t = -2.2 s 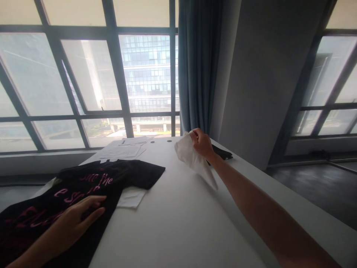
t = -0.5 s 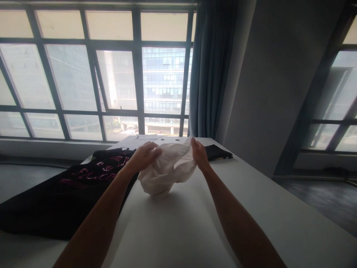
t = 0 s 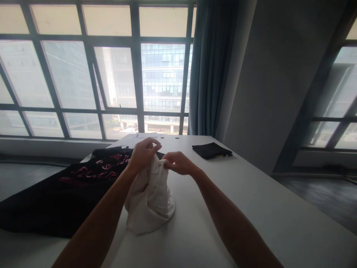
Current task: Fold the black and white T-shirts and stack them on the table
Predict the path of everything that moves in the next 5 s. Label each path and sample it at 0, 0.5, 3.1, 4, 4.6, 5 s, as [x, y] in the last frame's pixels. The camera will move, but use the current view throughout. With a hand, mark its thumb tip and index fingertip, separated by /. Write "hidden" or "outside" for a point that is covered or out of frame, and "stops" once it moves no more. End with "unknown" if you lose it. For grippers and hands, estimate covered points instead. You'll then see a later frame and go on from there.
white T-shirt: [150, 197] [170, 186] [78, 182] stops
plain black T-shirt: [211, 150] [211, 150] [211, 151] [186, 169] [165, 195] [170, 192]
left hand: [160, 145]/[158, 146] [141, 161]/[143, 161] unknown
right hand: [163, 164]/[163, 162] [206, 136]/[203, 133] [212, 159]/[211, 159] [189, 132]/[190, 134] [161, 184]/[161, 182] [166, 180]/[164, 178]

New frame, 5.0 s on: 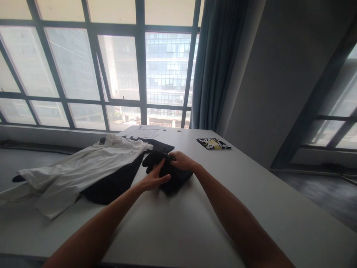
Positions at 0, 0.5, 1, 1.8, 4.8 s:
plain black T-shirt: [172, 174] [165, 164] [163, 159] [169, 176] [89, 163]
left hand: [170, 176]/[167, 160] [154, 158]/[153, 161] [139, 148]/[138, 152] [161, 170]/[160, 154] [127, 152]/[128, 151]
right hand: [169, 163]/[167, 161] [193, 133]/[191, 134] [195, 131]/[192, 134] [173, 153]/[169, 148] [206, 147]/[206, 145]

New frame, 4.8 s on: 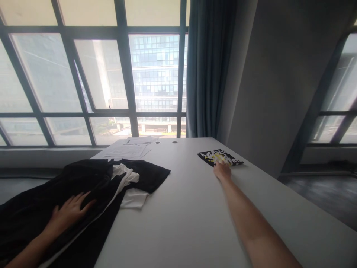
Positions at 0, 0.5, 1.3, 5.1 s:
black T-shirt with yellow and white print: [220, 158] [160, 197] outside [60, 228]
left hand: [93, 196]/[96, 192] [151, 198]/[152, 180] [127, 190]/[122, 193] [47, 184]/[44, 186]
right hand: [212, 166]/[212, 163] [192, 155]/[191, 160] [149, 195]/[152, 195] [124, 192]/[127, 188]

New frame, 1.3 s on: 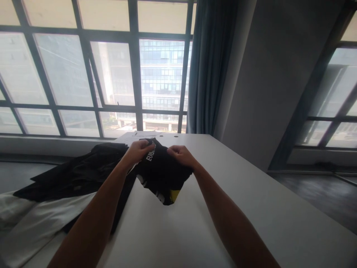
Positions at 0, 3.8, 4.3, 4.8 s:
black T-shirt with yellow and white print: [163, 173] [103, 180] [100, 165] [177, 175]
left hand: [156, 146]/[150, 150] [89, 155]/[86, 157] unknown
right hand: [166, 150]/[166, 153] [141, 164]/[142, 162] [167, 138]/[164, 134] unknown

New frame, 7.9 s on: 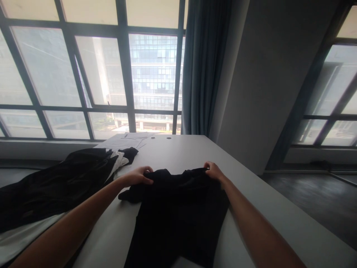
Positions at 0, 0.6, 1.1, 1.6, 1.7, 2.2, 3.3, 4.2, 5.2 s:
black T-shirt with yellow and white print: [178, 212] [177, 210] [169, 188] [168, 194] [168, 193] [167, 196] [166, 181] [168, 185] [171, 190]
left hand: [153, 182]/[154, 176] [131, 182]/[133, 180] [149, 150]/[145, 143] [143, 162]/[138, 160] [141, 163]/[136, 160] [151, 172]/[147, 165] [157, 162]/[153, 158] [143, 220]/[145, 200] [135, 224]/[132, 221]
right hand: [205, 171]/[202, 168] [208, 174]/[207, 172] [184, 152]/[188, 144] [191, 165]/[198, 159] [193, 163]/[200, 159] [182, 171]/[188, 165] [179, 159]/[183, 155] [204, 195]/[201, 187] [212, 195]/[217, 194]

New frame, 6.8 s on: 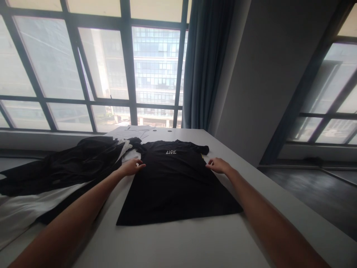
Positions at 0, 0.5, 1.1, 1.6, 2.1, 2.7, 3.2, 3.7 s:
right hand: [206, 166]/[209, 166] [189, 157]/[189, 158] stops

